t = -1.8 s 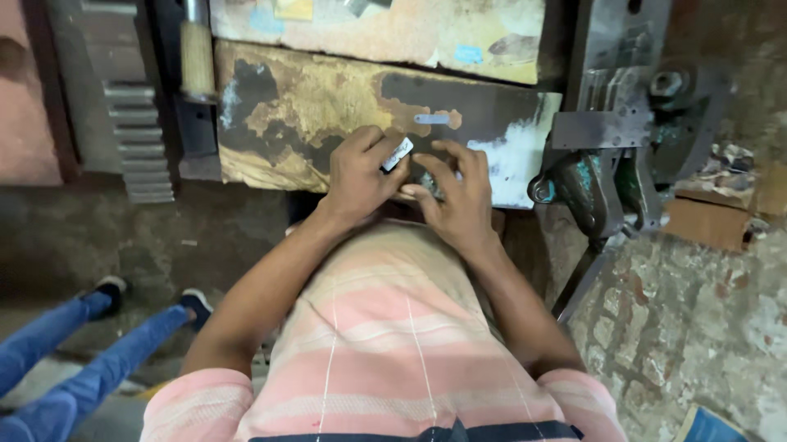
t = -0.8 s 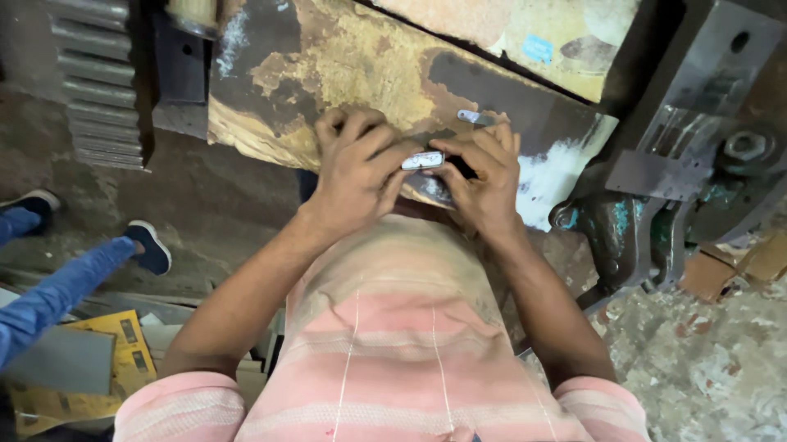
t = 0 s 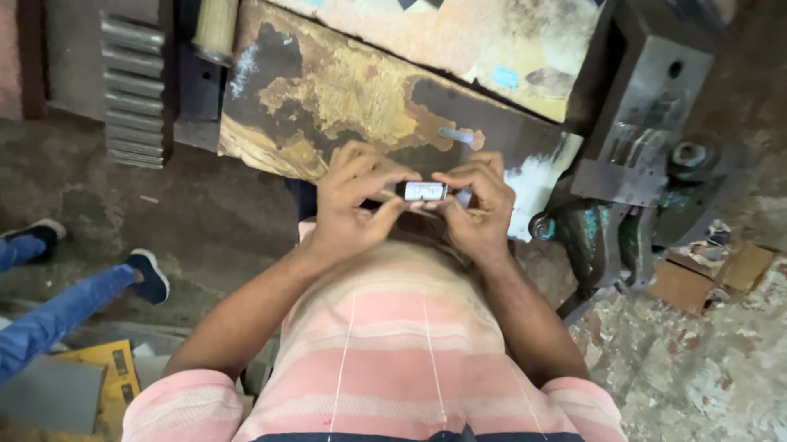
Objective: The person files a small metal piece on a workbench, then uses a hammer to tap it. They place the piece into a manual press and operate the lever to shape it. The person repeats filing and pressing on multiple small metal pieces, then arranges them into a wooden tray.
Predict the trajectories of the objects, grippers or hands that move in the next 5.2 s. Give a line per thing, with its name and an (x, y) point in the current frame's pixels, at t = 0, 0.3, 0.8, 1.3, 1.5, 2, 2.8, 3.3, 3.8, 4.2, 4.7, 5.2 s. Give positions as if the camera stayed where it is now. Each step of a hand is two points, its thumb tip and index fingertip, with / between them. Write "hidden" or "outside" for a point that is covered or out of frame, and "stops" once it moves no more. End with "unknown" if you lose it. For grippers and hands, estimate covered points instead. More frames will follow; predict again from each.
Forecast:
bent dark metal strip loop: (423, 196) (423, 212) (405, 240) (429, 200) (426, 219) (504, 89) (662, 82) (648, 94) (635, 105) (623, 104) (611, 106) (619, 109)
small white-faced template block: (424, 190) (423, 214) (397, 249) (421, 221) (431, 264) (508, 185) stops
steel press lever: (573, 307) (573, 307) (573, 307) (573, 307) (573, 307) (573, 307) (477, 353) (477, 337) (478, 340) (475, 340) (462, 320) (481, 349)
left hand: (400, 203)/(407, 177) (414, 216)/(409, 191) (389, 221)/(401, 210) (412, 206)/(418, 192) (415, 222)/(413, 210) (491, 125)/(506, 79) (602, 95)/(662, 81) (594, 103)/(664, 96) (611, 109)/(657, 104) (604, 95)/(651, 99) (602, 92)/(644, 96) (604, 95)/(637, 109)
right hand: (432, 197)/(438, 180) (438, 213)/(445, 184) (423, 227)/(440, 200) (428, 215)/(450, 179) (420, 245)/(453, 204) (495, 200)/(522, 185) (494, 408)/(479, 401) (466, 372)/(471, 383) (461, 392)/(471, 395) (464, 387)/(473, 402) (451, 352)/(455, 364) (471, 389)/(480, 398)

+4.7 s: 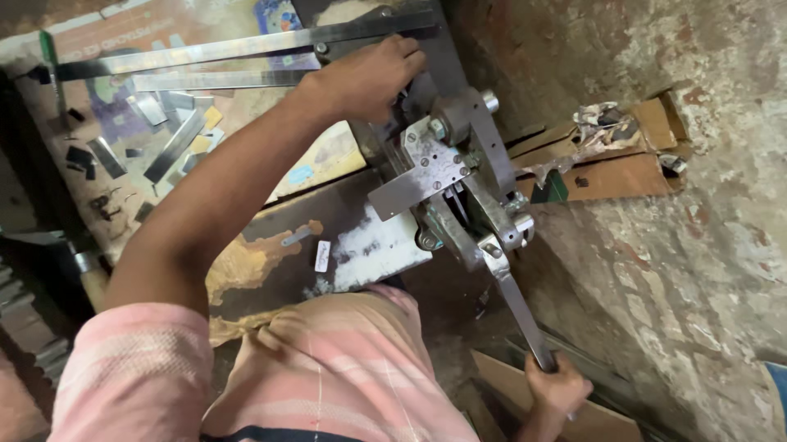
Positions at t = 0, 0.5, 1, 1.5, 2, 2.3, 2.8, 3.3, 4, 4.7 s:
bent dark metal strip loop: (401, 101) (414, 93) (396, 100) (393, 100) (401, 91) (394, 91) (382, 92) (282, 203) (267, 276) (273, 274)
small white-faced template block: (322, 255) (322, 255) (322, 255) (322, 255) (322, 255) (322, 255) (322, 255) (322, 255) (280, 266) (289, 269)
steel press lever: (520, 313) (554, 329) (545, 324) (533, 311) (545, 316) (530, 307) (531, 294) (518, 271) stops
left hand: (384, 101)/(413, 73) (392, 98)/(426, 79) (393, 117)/(397, 74) (390, 115)/(389, 91) (380, 95)/(390, 75) (381, 94)/(391, 74) (375, 96)/(389, 69) (275, 207)/(269, 186) (284, 284)/(266, 249) (291, 280)/(279, 246)
right hand: (536, 348)/(550, 356) (576, 373)/(594, 378) (561, 372)/(578, 376) (544, 356)/(562, 359) (562, 356)/(578, 363) (543, 343)/(557, 352) (534, 339)/(550, 350) (374, 242)/(352, 218) (298, 267)/(288, 256) (307, 271)/(299, 256)

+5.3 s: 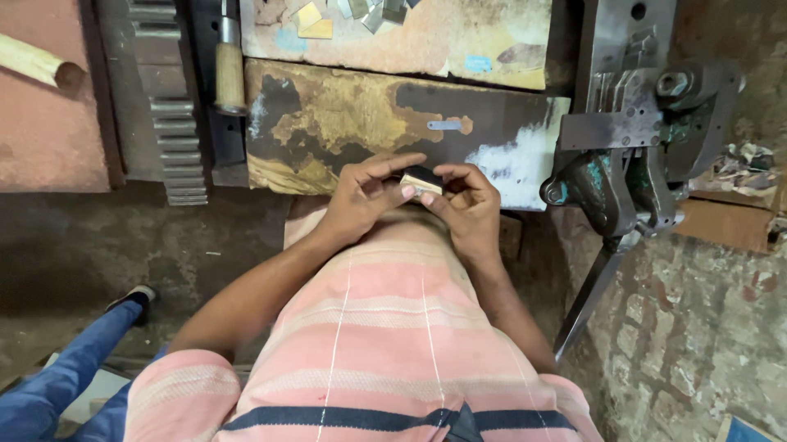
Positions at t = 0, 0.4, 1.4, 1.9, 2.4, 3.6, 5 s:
bent dark metal strip loop: (422, 174) (424, 185) (426, 203) (336, 204) (98, 224) (162, 115) (345, 132)
small white-faced template block: (421, 185) (424, 192) (419, 197) (313, 209) (43, 243) hidden (338, 124)
wooden-handled hammer: (30, 59) (30, 59) (30, 59) (30, 59) outside (216, 98) (402, 181)
left hand: (411, 194)/(421, 163) (411, 191)/(418, 168) (407, 199)/(425, 184) (330, 212)/(326, 167) (113, 216)/(72, 207) (190, 112)/(162, 121) (356, 138)/(338, 106)
right hand: (426, 198)/(437, 173) (435, 195)/(441, 176) (422, 203)/(444, 200) (336, 213)/(344, 191) (34, 101)/(9, 46) (260, 115)/(250, 84) (404, 177)/(412, 183)

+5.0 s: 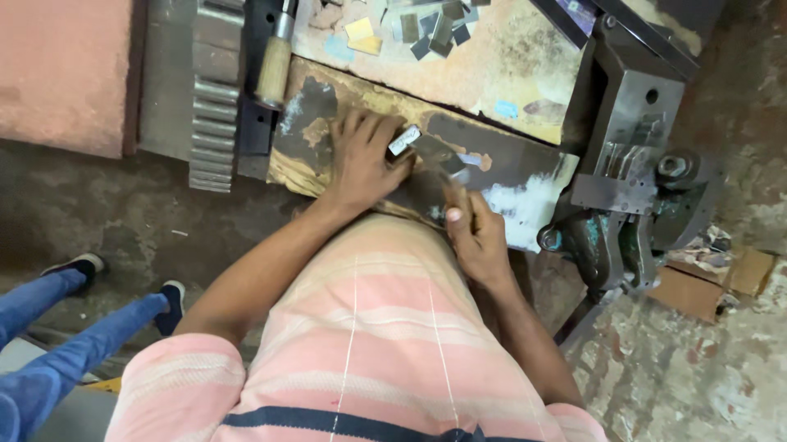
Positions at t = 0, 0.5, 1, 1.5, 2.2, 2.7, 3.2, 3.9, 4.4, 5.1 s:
bent dark metal strip loop: (400, 147) (411, 175) (418, 184) (428, 169) (439, 194) (438, 207) (437, 213) (435, 219) (421, 169) (430, 139)
small white-faced template block: (405, 140) (416, 166) (421, 169) (434, 156) (437, 192) (441, 207) (445, 213) (437, 221) (415, 187) (451, 171)
wooden-handled hammer: (459, 206) (514, 203) (520, 193) stops
left hand: (408, 155)/(401, 122) (410, 180)/(418, 162) (408, 189)/(417, 169) (434, 178)/(428, 156) (446, 225)/(435, 158) (440, 234)/(447, 172) (438, 241)/(452, 180) (435, 247)/(444, 183) (415, 182)/(418, 168) (424, 146)/(426, 133)
right hand: (452, 201)/(451, 208) (501, 195)/(516, 175) (421, 183)/(431, 171) (452, 163)/(441, 148) (437, 176)/(424, 167) (453, 182)/(423, 181) (443, 191)/(427, 182) (435, 198)/(418, 185) (421, 184)/(428, 157) (430, 171)/(444, 149)

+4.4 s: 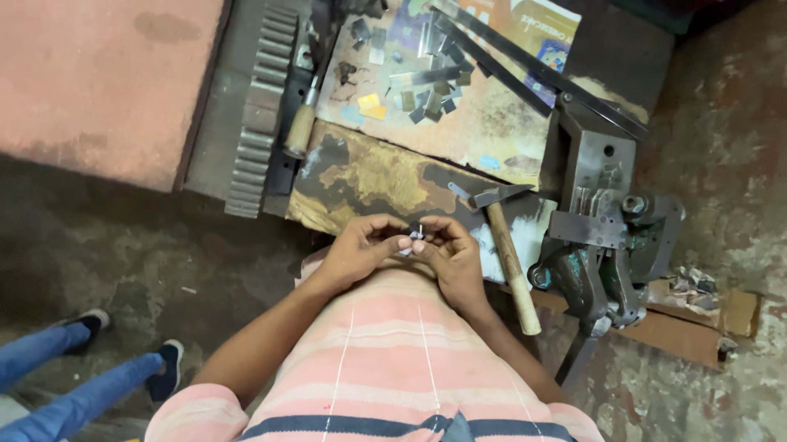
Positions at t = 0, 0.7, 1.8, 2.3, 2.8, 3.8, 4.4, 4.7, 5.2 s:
bent dark metal strip loop: (416, 233) (423, 209) (596, 165) (597, 167) (600, 169) (293, 133) (132, 196) (126, 198) (277, 229)
small white-faced template block: (409, 247) (441, 234) (504, 208) (504, 208) (504, 208) (411, 190) (370, 125) stops
flat file with wooden handle: (315, 86) (315, 86) (315, 86) (315, 86) (315, 86) (315, 86) (312, 88) (364, 119) (401, 228)
steel press lever: (575, 362) (575, 362) (521, 411) (515, 401) (508, 407) (530, 343) stops
left hand: (410, 244)/(413, 232) (418, 215)/(420, 204) (584, 173)/(599, 169) (580, 170)/(598, 170) (577, 161)/(598, 169) (317, 143)/(308, 123) (146, 192)/(119, 175) (139, 202)/(110, 186) (288, 237)/(280, 221)
right hand: (416, 246)/(422, 224) (425, 236)/(436, 217) outside (513, 441)/outside outside (418, 224)/(433, 198) (304, 122)/(326, 101) (355, 168)/(360, 154) (411, 291)/(426, 291)

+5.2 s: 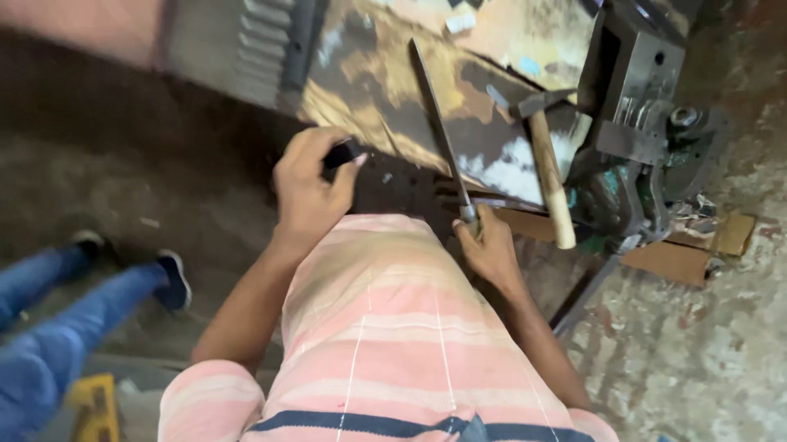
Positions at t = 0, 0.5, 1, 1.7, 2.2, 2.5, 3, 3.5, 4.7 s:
bent dark metal strip loop: (342, 153) (413, 168) (409, 166) (422, 160) (428, 165) (430, 169) (430, 165) (432, 166) (442, 172)
flat file with wooden handle: (449, 153) (450, 168) (443, 160) (439, 168) (443, 182) (436, 152) (440, 149) (450, 147) (454, 188)
left hand: (353, 163)/(347, 143) (413, 175)/(410, 158) (402, 173)/(406, 161) (411, 169)/(412, 155) (416, 171)/(417, 155) (418, 175)/(422, 160) (420, 171)/(422, 159) (423, 173)/(424, 163) (430, 175)/(434, 168)
right hand: (457, 221)/(471, 221) (461, 214)/(455, 220) (457, 214)/(453, 223) (457, 225)/(458, 230) (460, 229)/(461, 236) (453, 200)/(456, 207) (455, 197)/(456, 214) (462, 197)/(458, 214) (467, 244)/(465, 244)

